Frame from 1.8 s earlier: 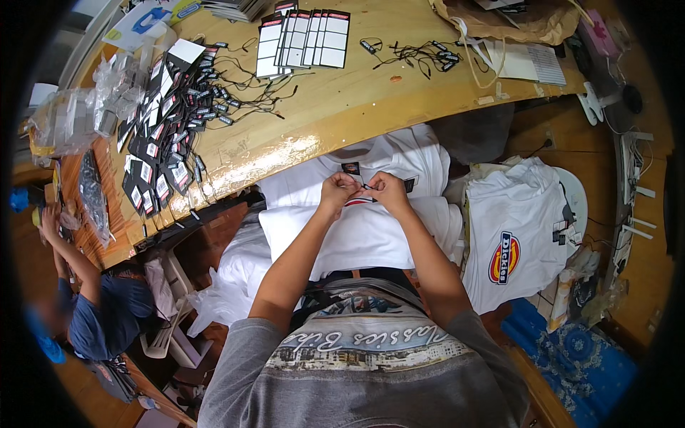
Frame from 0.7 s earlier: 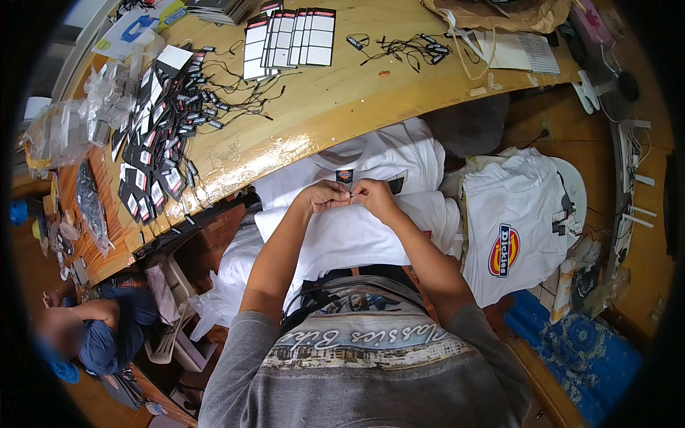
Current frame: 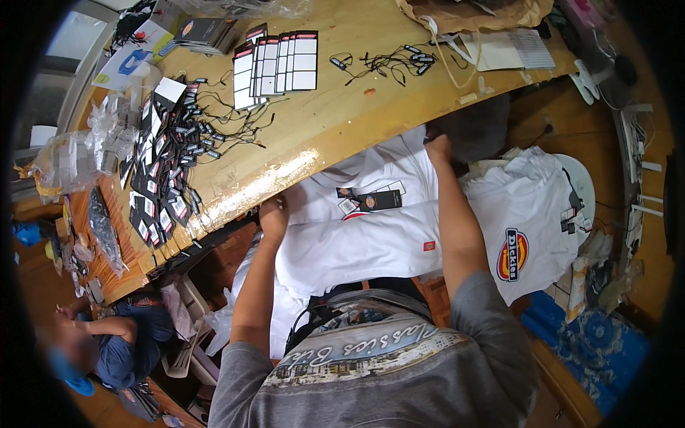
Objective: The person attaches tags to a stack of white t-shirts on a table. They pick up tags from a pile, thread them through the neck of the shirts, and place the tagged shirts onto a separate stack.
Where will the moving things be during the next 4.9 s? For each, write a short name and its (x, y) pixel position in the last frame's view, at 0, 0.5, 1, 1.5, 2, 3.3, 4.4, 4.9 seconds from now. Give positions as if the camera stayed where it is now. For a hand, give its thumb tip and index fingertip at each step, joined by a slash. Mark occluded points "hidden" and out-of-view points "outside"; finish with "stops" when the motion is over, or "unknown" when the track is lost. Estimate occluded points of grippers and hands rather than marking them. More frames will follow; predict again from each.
bundle of white Dickies t-shirts: (359, 223) (356, 236) (364, 244) (397, 252) (432, 253) (413, 290) (562, 388) (618, 297)
left hand: (284, 199)/(282, 196) (379, 275)/(402, 246) (395, 264)/(424, 255) (407, 265)/(418, 256) (395, 225)/(397, 205) (387, 205)/(380, 171) (502, 310)/(549, 311) (628, 224)/(636, 225)
right hand: (426, 141)/(432, 137) (441, 263)/(433, 262) (421, 208)/(422, 205) (429, 198)/(417, 210) (457, 240)/(429, 242) (458, 256)/(442, 247) (602, 366)/(607, 354) (586, 359)/(588, 349)

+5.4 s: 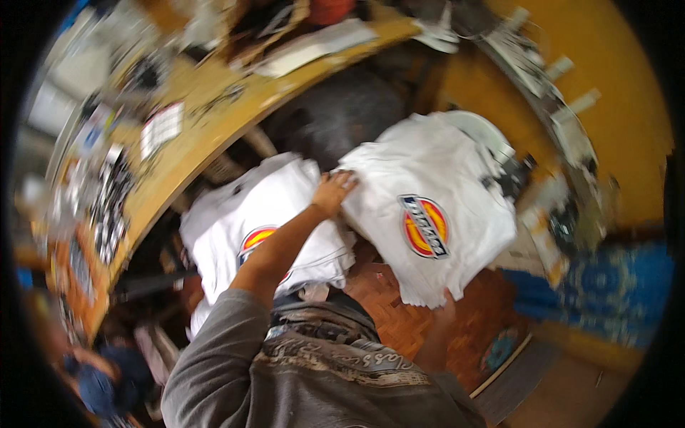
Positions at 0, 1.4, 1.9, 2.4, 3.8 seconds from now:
bundle of white Dickies t-shirts: (428, 209) (402, 191) stops
white Dickies t-shirt: (268, 219) (268, 219) (268, 219) (268, 219) (272, 238)
left hand: (342, 194)/(355, 180) (118, 233)/(113, 222) (127, 214)/(125, 204) (128, 213)/(125, 202) (238, 187)/(241, 189)
right hand: (445, 289)/(443, 285) (139, 232)/(134, 235) (150, 237)/(149, 233) (139, 242)/(136, 241) (260, 180)/(264, 177)

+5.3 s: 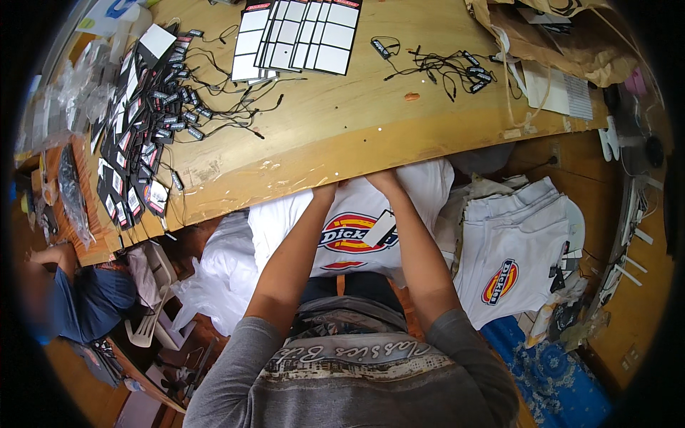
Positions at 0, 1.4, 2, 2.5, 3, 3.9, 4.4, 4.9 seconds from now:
black hang tag with string: (380, 229) (374, 234) (375, 234) (374, 233) (375, 232) (371, 226) (373, 220) (359, 219)
left hand: (333, 157)/(336, 160) (341, 157)/(345, 161) (342, 160)/(346, 166) (345, 164)/(349, 170) (347, 167)/(348, 166) (325, 182)/(323, 182) (337, 201)/(337, 200) (349, 194)/(348, 196)
right hand: (354, 158)/(361, 145) (370, 170)/(375, 166) (363, 160)/(371, 151) (359, 169)/(367, 158) (353, 179)/(355, 175) (396, 199)/(404, 200) (371, 219)/(377, 212) (361, 207)/(354, 197)

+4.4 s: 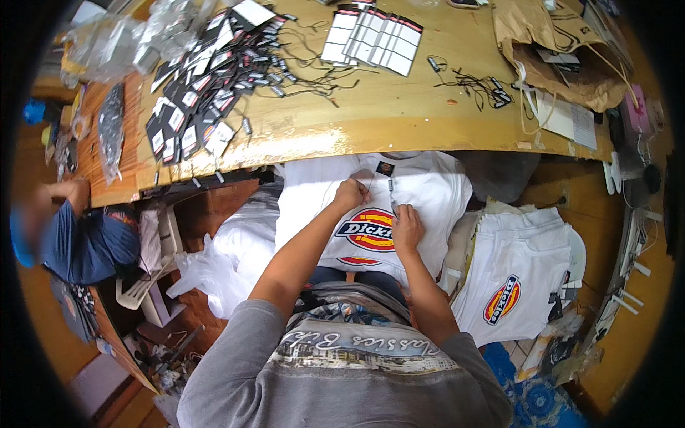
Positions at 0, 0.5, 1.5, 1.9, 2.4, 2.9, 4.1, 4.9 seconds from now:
black hang tag with string: (396, 219) (381, 219) (396, 221) (392, 218) (395, 230) (395, 230) (388, 237) (373, 250)
left hand: (367, 197)/(367, 196) (377, 195)/(375, 197) (379, 193)/(377, 193) (376, 193)/(374, 192) (384, 187)/(383, 186) (387, 191)/(387, 189) (386, 210)/(374, 212) (318, 243)/(292, 227)
right hand: (395, 218)/(401, 212) (386, 207)/(382, 197) (390, 191)/(399, 184) (391, 186)/(392, 183) (396, 199)/(392, 198) (395, 201)/(392, 198) (395, 214)/(394, 208) (465, 124)/(469, 110)

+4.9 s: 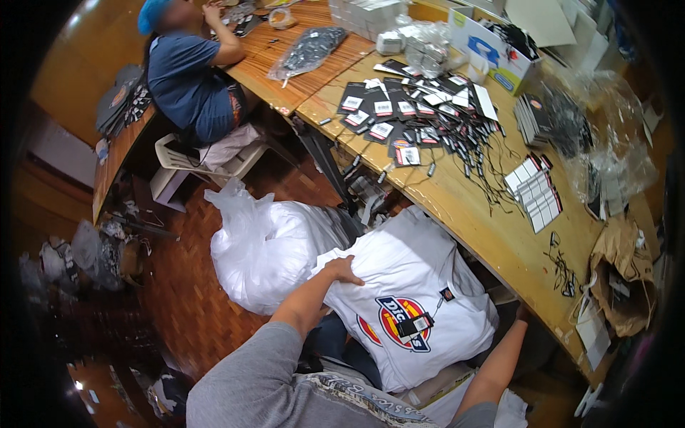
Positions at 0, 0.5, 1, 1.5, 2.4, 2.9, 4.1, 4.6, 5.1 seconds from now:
white Dickies t-shirt: (407, 300) (392, 302) (385, 306) (385, 306) (385, 306) (385, 306) (392, 327) outside hidden
beige plastic chair: hidden (447, 246) (444, 241) (453, 236) (439, 232) (456, 260) (465, 274) stops
left hand: (362, 284)/(351, 256) (339, 303)/(323, 279) (298, 267)/(299, 270) (318, 280)/(327, 286) (322, 266)/(327, 274) (313, 268)/(317, 276) (313, 291)/(310, 281) (355, 266)/(367, 243) unknown
right hand: (521, 294)/(531, 287) (508, 276)/(519, 269) (509, 271)/(520, 266) (527, 279)/(535, 274) (507, 262)/(510, 268) (503, 304)/(510, 314) (396, 386)/(400, 390) outside unknown

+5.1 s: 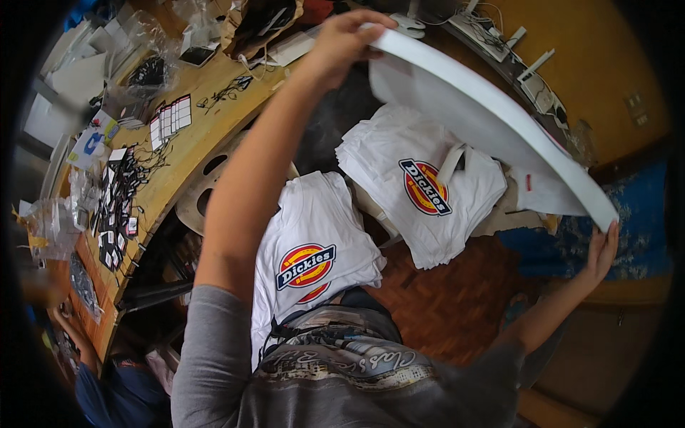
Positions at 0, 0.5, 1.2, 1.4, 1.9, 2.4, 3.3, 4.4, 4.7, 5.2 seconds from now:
white Dickies t-shirt: (498, 118) (415, 173) (383, 176) stops
white Dickies t-shirt: (312, 248) (312, 248) (312, 248) (312, 248) (312, 248) (312, 248) (309, 262) (305, 259) stops
black hang tag with string: (132, 226) (132, 226) (132, 226) (132, 236) (134, 214) (315, 273) (310, 252) (305, 259) (303, 261) (312, 265)
left hand: (383, 26)/(391, 25) (295, 186)/(294, 176) (230, 311)/(229, 306) (177, 279)/(174, 276) (146, 220)/(134, 213) (317, 269)/(313, 257) (274, 223)/(279, 230) (276, 247)/(277, 247) stops
right hand: (617, 222)/(612, 211) (437, 225)/(437, 215) (157, 230)/(150, 226) (141, 213)/(142, 211) (95, 176)/(97, 177) (299, 201)/(300, 202) (291, 218)/(291, 216) (283, 242)/(285, 243) stops

